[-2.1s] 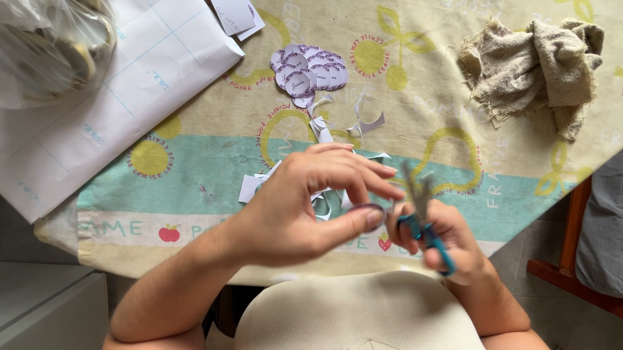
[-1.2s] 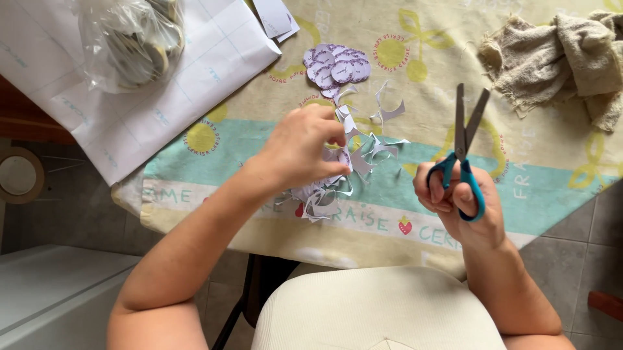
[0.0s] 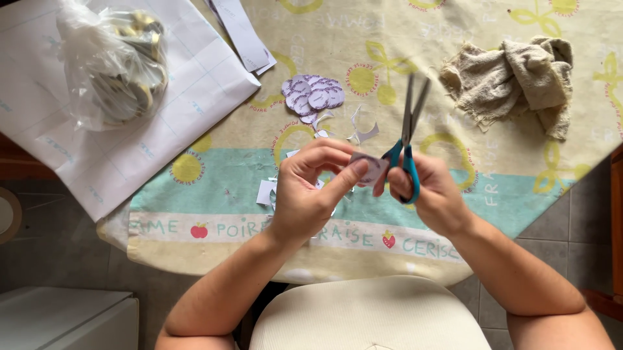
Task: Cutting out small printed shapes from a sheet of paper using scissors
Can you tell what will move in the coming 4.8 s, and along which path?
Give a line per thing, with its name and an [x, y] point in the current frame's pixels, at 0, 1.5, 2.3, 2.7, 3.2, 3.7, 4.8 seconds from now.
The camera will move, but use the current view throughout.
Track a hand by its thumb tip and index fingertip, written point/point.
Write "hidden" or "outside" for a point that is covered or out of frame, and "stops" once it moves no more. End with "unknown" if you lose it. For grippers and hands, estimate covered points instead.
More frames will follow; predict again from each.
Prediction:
teal-handled scissors: [405, 148] [380, 216] [381, 203] [380, 196] [379, 196] [378, 198] [380, 204]
paper label with purple wreath: [369, 169] [380, 224] [355, 170] [364, 175] [361, 174] [357, 177] [356, 181]
left hand: [368, 164]/[363, 166] [390, 226]/[386, 228] [357, 164]/[358, 174] [367, 173]/[365, 186] [364, 172]/[363, 181] [362, 173]/[361, 182] [358, 179]/[355, 189]
right hand: [389, 173]/[383, 185] [363, 249]/[377, 250] [385, 242]/[359, 222] [375, 230]/[358, 219] [372, 222]/[367, 223] [374, 224]/[374, 229] [376, 233]/[387, 239]

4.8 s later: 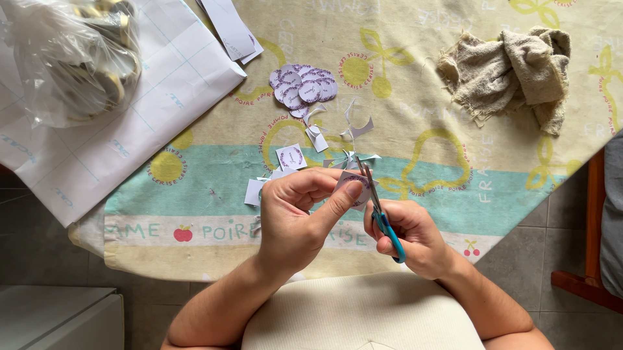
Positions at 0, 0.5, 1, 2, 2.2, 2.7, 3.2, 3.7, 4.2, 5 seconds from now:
teal-handled scissors: [378, 210] [382, 210] [383, 210] [384, 219] [384, 220] [380, 221] [388, 217] [388, 222] [385, 228] [388, 224]
paper label with purple wreath: [354, 189] [357, 182] [356, 195] [356, 203] [355, 205] [353, 201] [361, 208] [362, 210] [359, 215] [363, 219]
left hand: [357, 187]/[353, 197] [367, 187]/[366, 192] [363, 197]/[365, 214] [364, 206]/[362, 230] [365, 208]/[360, 230] [357, 202]/[354, 213] [365, 208]/[359, 232] [367, 213]/[358, 233] [368, 220]/[351, 236] [366, 217]/[366, 237]
right hand: [374, 242]/[384, 245] [376, 243]/[381, 248] [382, 245]/[381, 232] [387, 256]/[387, 247] [390, 259]/[389, 249] [385, 260]/[386, 252] [389, 258]/[360, 218] [390, 260]/[376, 239] [387, 268]/[386, 251] [389, 266]/[360, 227]

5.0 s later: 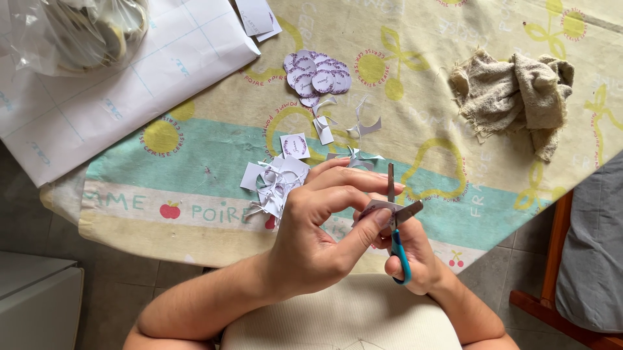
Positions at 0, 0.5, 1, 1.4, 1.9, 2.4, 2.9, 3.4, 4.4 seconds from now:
paper label with purple wreath: [381, 213] [374, 213] [366, 212] [367, 200] [370, 205] [366, 205] [377, 196] [373, 196] [368, 205]
left hand: [385, 212]/[382, 232] [381, 214]/[373, 232] [380, 211]/[366, 230] [376, 196]/[376, 207] [380, 200]/[377, 224] [381, 203]/[371, 221] [389, 207]/[379, 204] [380, 196]/[380, 210] [380, 207]/[369, 220]
right hand: [394, 265]/[362, 223] [393, 265]/[378, 243] [391, 266]/[386, 253] [389, 258]/[375, 243] [389, 257]/[363, 223] [391, 261]/[381, 247] [396, 253]/[379, 246] [389, 249]/[375, 231] [391, 259]/[384, 249]

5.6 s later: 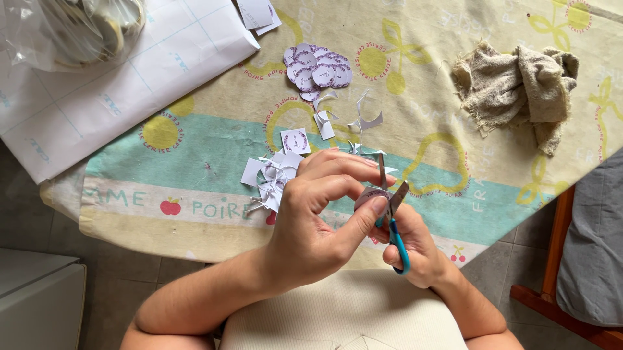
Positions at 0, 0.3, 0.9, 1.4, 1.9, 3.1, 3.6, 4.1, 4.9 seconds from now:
left hand: [383, 199]/[375, 219] [382, 200]/[372, 214] [383, 197]/[374, 213] [385, 204]/[376, 225] [381, 208]/[369, 231] [380, 206]/[374, 220] [377, 208]/[365, 220] [377, 205]/[374, 219] [377, 211]/[369, 228]
right hand: [392, 253]/[370, 229] [391, 256]/[375, 235] [391, 254]/[384, 245] [392, 256]/[366, 224] [389, 260]/[383, 244] [391, 258]/[368, 226] [389, 261]/[384, 246] [389, 260]/[359, 208] [390, 262]/[366, 233]

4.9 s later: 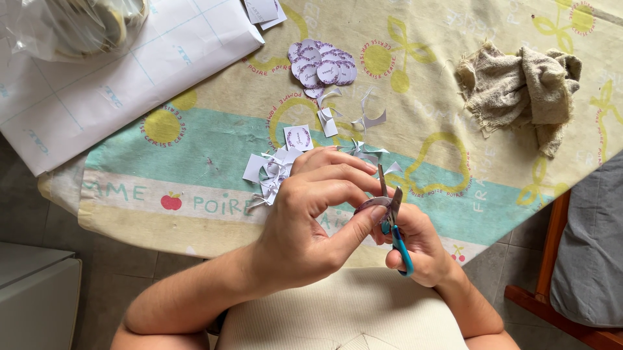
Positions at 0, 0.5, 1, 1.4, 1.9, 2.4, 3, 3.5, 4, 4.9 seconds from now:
teal-handled scissors: [392, 223] [395, 217] [392, 222] [392, 223] [393, 220] [391, 222] [394, 217] [391, 220] [389, 221] [437, 197]
left hand: [386, 209]/[377, 225] [388, 205]/[384, 220] [388, 209]/[379, 224] [388, 207]/[376, 225] [391, 210]/[379, 220] [385, 210]/[372, 228] [389, 203]/[377, 212] [385, 207]/[374, 217] [383, 210]/[371, 222] [389, 200]/[384, 204]
right hand: [395, 260]/[370, 230] [397, 258]/[362, 218] [396, 260]/[366, 205] [398, 260]/[386, 242] [397, 262]/[375, 189] [396, 262]/[385, 242] [397, 256]/[367, 223] [395, 259]/[384, 240] [396, 263]/[389, 245] [440, 235]/[415, 238]

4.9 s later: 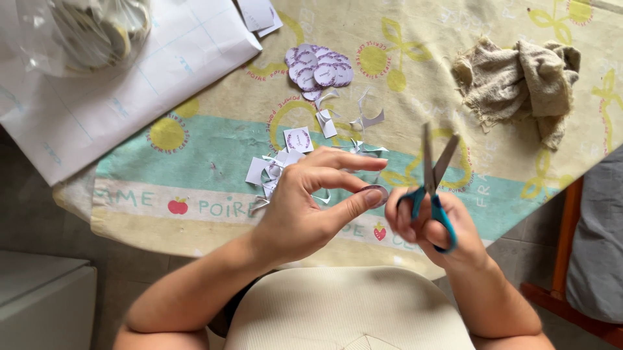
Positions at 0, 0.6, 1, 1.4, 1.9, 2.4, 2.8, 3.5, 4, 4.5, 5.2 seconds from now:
teal-handled scissors: [429, 192] [413, 145] [391, 148] [389, 150] [339, 38] [402, 96] [392, 146] [405, 143] [383, 178] [381, 172] [377, 177]
paper label with purple wreath: [374, 195] [391, 179] [379, 187] [375, 184] [327, 67] [327, 67] hidden hidden hidden hidden hidden
paper label with purple wreath: [298, 140] [298, 140] [298, 140] [298, 140] [298, 140] [297, 144] [360, 165] [376, 160] [375, 146] [366, 153] [358, 157]
left hand: [380, 196]/[377, 200] [373, 207]/[386, 181] [377, 210]/[377, 186] [377, 206]/[379, 193] [291, 162]/[293, 154] [304, 157]/[296, 131] [381, 182]/[375, 152] [390, 174]/[382, 150] [379, 149]/[376, 160] [368, 162]/[362, 179] [359, 163]/[356, 182]
right hand: [432, 229]/[411, 233] [407, 176]/[415, 173] [390, 188]/[401, 184] [393, 181]/[392, 177] [347, 56]/[351, 63] [407, 119]/[411, 123] [372, 172]/[379, 169] [380, 166]/[391, 164] [375, 210]/[352, 191] [382, 203]/[356, 191] [377, 209]/[369, 209]

